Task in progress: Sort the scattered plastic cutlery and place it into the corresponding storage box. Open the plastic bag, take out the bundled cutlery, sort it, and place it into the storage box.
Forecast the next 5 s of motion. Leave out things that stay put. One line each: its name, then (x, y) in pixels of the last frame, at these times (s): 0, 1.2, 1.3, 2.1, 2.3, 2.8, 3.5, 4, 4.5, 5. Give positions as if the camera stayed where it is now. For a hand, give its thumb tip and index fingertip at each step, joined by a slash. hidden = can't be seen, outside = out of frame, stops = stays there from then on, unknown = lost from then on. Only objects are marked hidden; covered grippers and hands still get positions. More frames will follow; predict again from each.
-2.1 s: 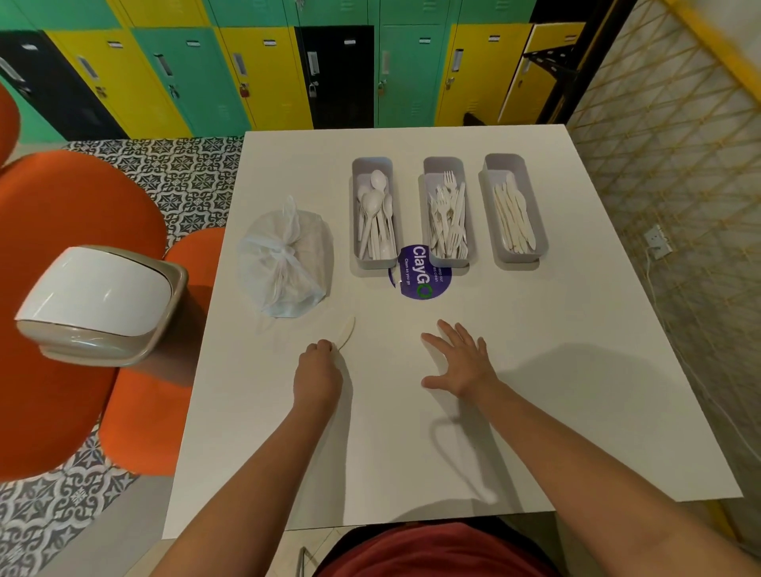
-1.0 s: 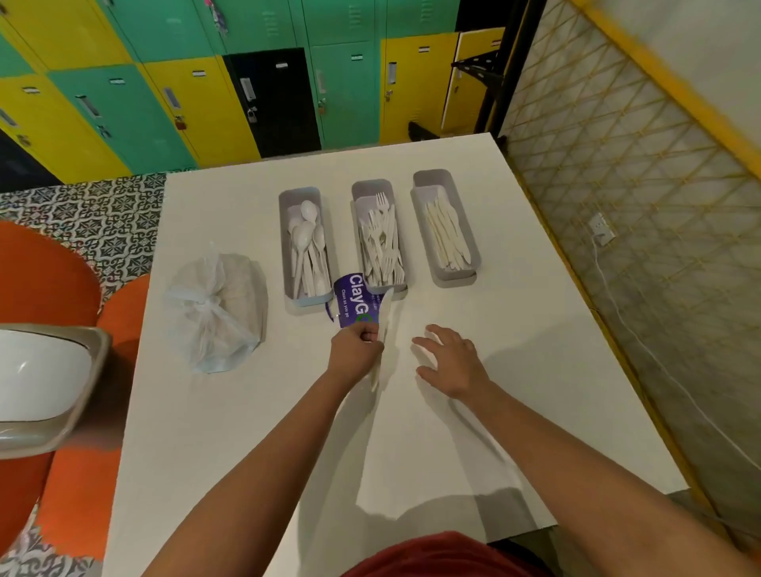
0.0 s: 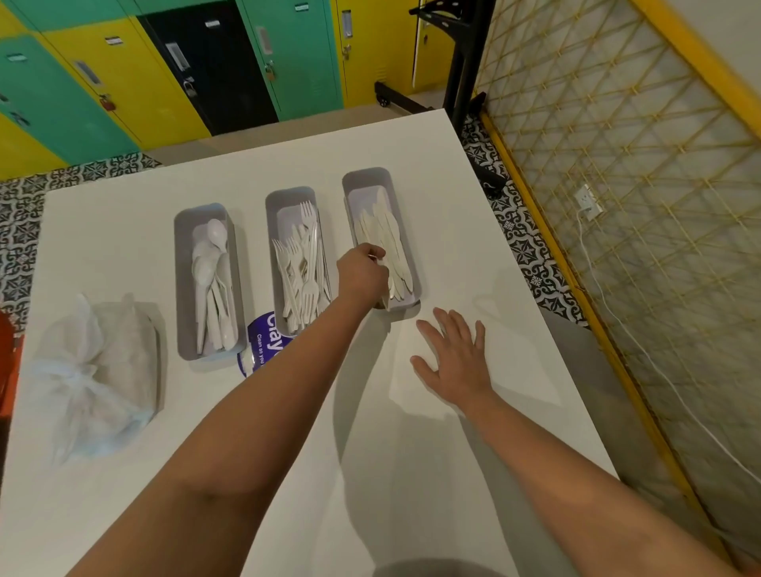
translucent white plastic bag: (95, 378) (95, 378) (100, 356) (121, 368) (119, 371) (128, 407) (242, 465) (331, 450) (346, 447) (347, 452)
left hand: (374, 272)/(381, 253) (124, 389)/(115, 369) (97, 398)/(78, 383) (81, 390)/(74, 386) (47, 414)/(64, 401) (47, 451)/(59, 435) (168, 501)/(195, 473) (277, 472)/(288, 458) (326, 496)/(320, 449) (311, 465)/(312, 455)
right hand: (416, 361)/(423, 333) (256, 400)/(251, 383) (204, 400)/(199, 387) (115, 369)/(61, 347) (107, 386)/(89, 367) (100, 424)/(109, 431) (235, 481)/(238, 492) (334, 466)/(341, 467) (348, 469)/(352, 456) (348, 449)/(360, 451)

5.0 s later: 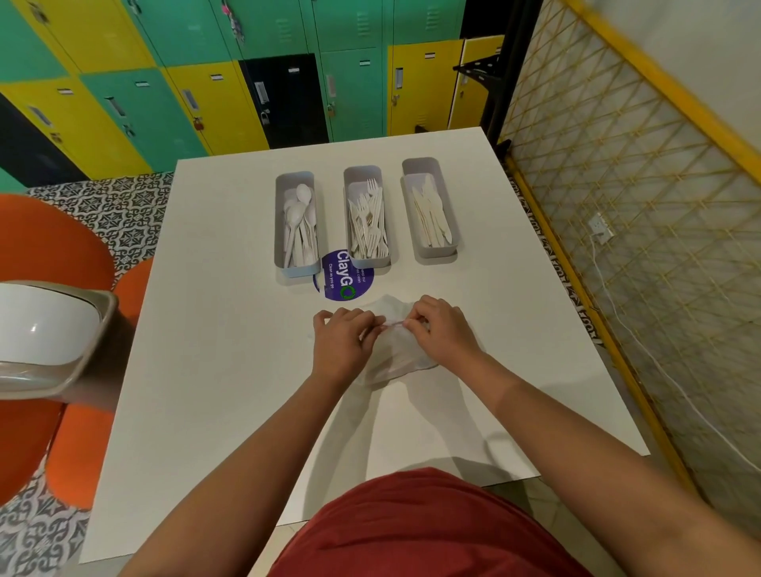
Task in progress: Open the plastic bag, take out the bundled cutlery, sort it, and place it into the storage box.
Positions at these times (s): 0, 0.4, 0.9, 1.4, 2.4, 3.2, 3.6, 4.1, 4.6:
left hand: (379, 321)/(378, 321) (342, 315)/(343, 315) (374, 304)/(375, 303) (368, 306)/(366, 299) (373, 277)/(374, 265) (355, 317)/(342, 296) (381, 337)/(382, 330) (363, 354)/(353, 313) (386, 340)/(389, 311)
right hand: (405, 318)/(412, 325) (447, 311)/(451, 318) (401, 303)/(403, 307) (401, 312)/(393, 286) (414, 271)/(406, 275) (459, 227)/(457, 226) (368, 310)/(367, 322) (431, 330)/(450, 326) (401, 353)/(389, 326)

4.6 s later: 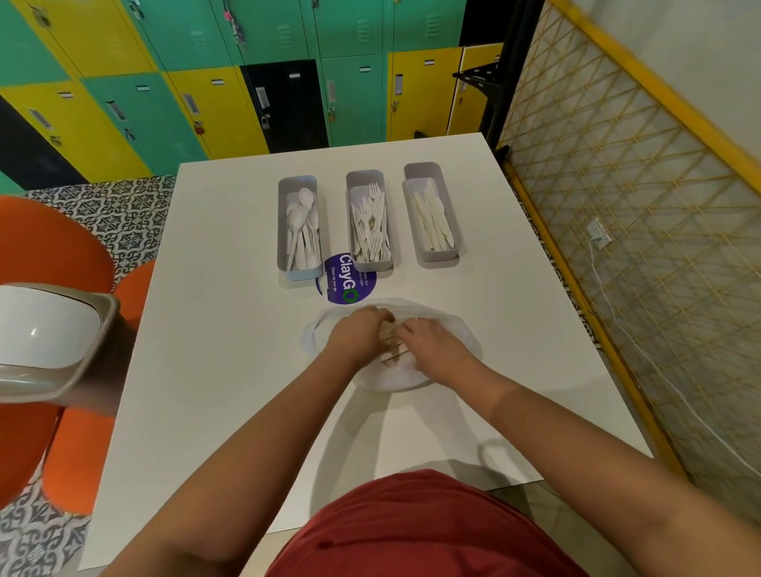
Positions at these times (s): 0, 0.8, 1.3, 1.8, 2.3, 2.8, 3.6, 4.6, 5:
translucent white plastic bag: (392, 347) (402, 341) (402, 345) (403, 346) (416, 356) (407, 359) stops
bundle of white plastic cutlery: (392, 344) (415, 334) (414, 349) (411, 358) (386, 301) (375, 298) (358, 299) (347, 263) (353, 266)
white plastic knife: hidden hidden hidden hidden hidden hidden (411, 295) (444, 224) hidden
left hand: (390, 344)/(392, 314) (411, 350)/(410, 315) (401, 362)/(403, 341) (396, 373)/(406, 356) (401, 302)/(400, 294) (393, 300)/(386, 290) (374, 304)/(369, 291) (367, 260)/(360, 251) (371, 261)/(363, 256)
right hand: (405, 356)/(393, 329) (459, 334)/(447, 306) (461, 345)/(454, 330) (451, 345)/(448, 339) (438, 321)/(427, 320) (388, 316)/(396, 309) (412, 301)/(406, 299) (446, 243)/(445, 250) (411, 224)/(414, 228)

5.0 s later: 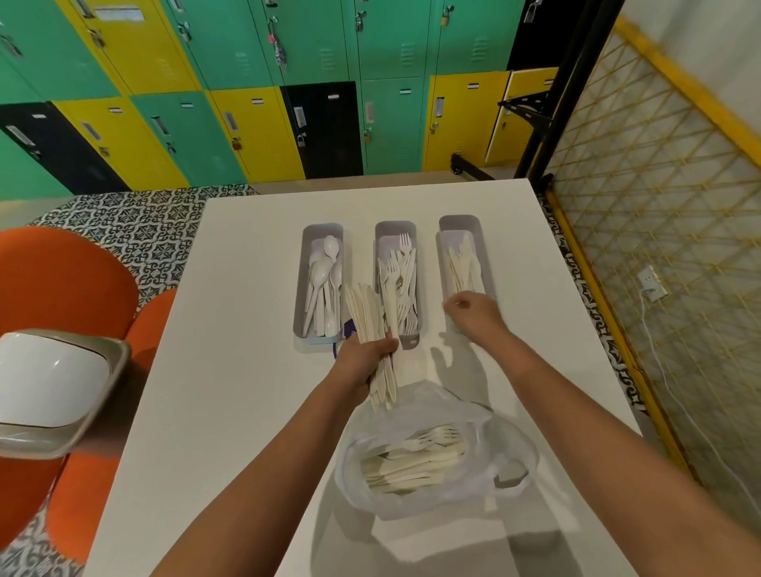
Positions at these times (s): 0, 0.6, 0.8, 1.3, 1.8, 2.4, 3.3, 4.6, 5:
white plastic knife: hidden (442, 329) (469, 308) (476, 282) hidden hidden hidden hidden hidden
white plastic knife: hidden hidden hidden hidden (401, 348) (426, 341) (476, 277) hidden hidden
white plastic knife: hidden hidden hidden hidden hidden hidden hidden (420, 337) (463, 311)
left hand: (395, 346)/(386, 333) (399, 347)/(397, 340) (402, 349)/(399, 338) (397, 341)/(398, 336) (399, 335)/(395, 329) (399, 340)/(396, 334) (399, 344)/(399, 338) stops
right hand: (444, 301)/(446, 302) (440, 348)/(442, 350) (472, 338)/(469, 341) (480, 301)/(481, 307) (399, 352)/(397, 344) (427, 341)/(429, 349) (484, 291)/(483, 286) (423, 350)/(415, 346) (463, 326)/(459, 321)

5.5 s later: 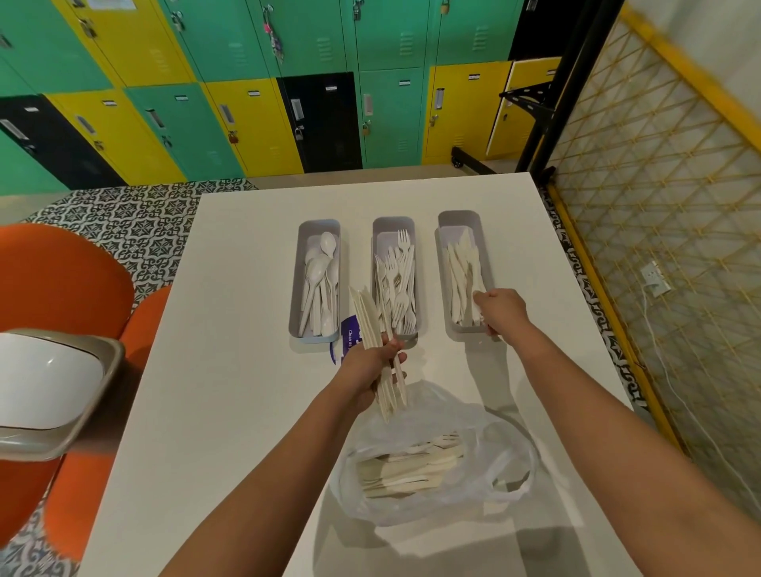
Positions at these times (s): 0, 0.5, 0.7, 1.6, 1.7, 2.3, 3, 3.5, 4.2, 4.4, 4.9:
white plastic knife: hidden hidden (400, 348) (417, 340) (435, 339) (473, 277) hidden hidden hidden hidden hidden
white plastic knife: hidden hidden hidden (401, 341) (400, 344) (396, 349) (426, 339) (476, 299) hidden hidden hidden
right hand: (479, 293)/(489, 309) (416, 337)/(420, 348) (402, 369)/(406, 370) (425, 361)/(422, 360) (436, 355)/(431, 353) (472, 298)/(480, 285) (426, 346)/(425, 350) (486, 322)/(480, 321) (420, 344)/(421, 354) (407, 368)/(408, 365) (415, 368)/(409, 361)

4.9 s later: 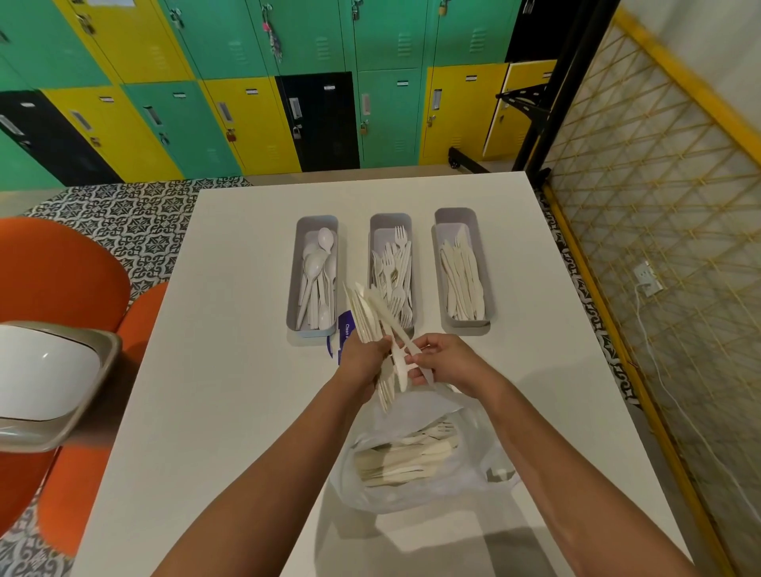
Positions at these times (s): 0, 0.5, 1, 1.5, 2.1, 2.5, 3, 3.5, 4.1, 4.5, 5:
bundle of white plastic cutlery: (373, 344) (373, 350) (373, 344) (376, 343) (375, 350) (367, 355) (356, 369) (321, 375) (347, 358) (353, 342) (355, 341)
white plastic knife: (403, 337) (468, 299) hidden hidden hidden hidden hidden hidden hidden hidden hidden
white plastic knife: hidden hidden hidden (407, 338) (472, 292) hidden hidden hidden hidden hidden hidden
white plastic knife: hidden hidden hidden hidden hidden hidden (379, 373) (376, 370) (466, 315) (475, 283) hidden
left hand: (389, 343)/(388, 329) (390, 346)/(391, 336) (388, 341)/(386, 330) (395, 334)/(393, 325) (390, 339)/(390, 336) (386, 339)/(387, 340) (376, 370)/(376, 361) (347, 380)/(353, 364) (365, 345)/(370, 347) (374, 335)/(379, 332) (377, 325)/(377, 326)
right hand: (412, 360)/(405, 354) (466, 309)/(477, 316) (450, 306)/(449, 310) (413, 359)/(421, 361) (480, 316)/(475, 317) (418, 329)/(419, 335) (389, 390)/(384, 384) (386, 394)/(382, 392) (473, 334)/(469, 325) (485, 302)/(480, 308) (374, 352)/(375, 359)

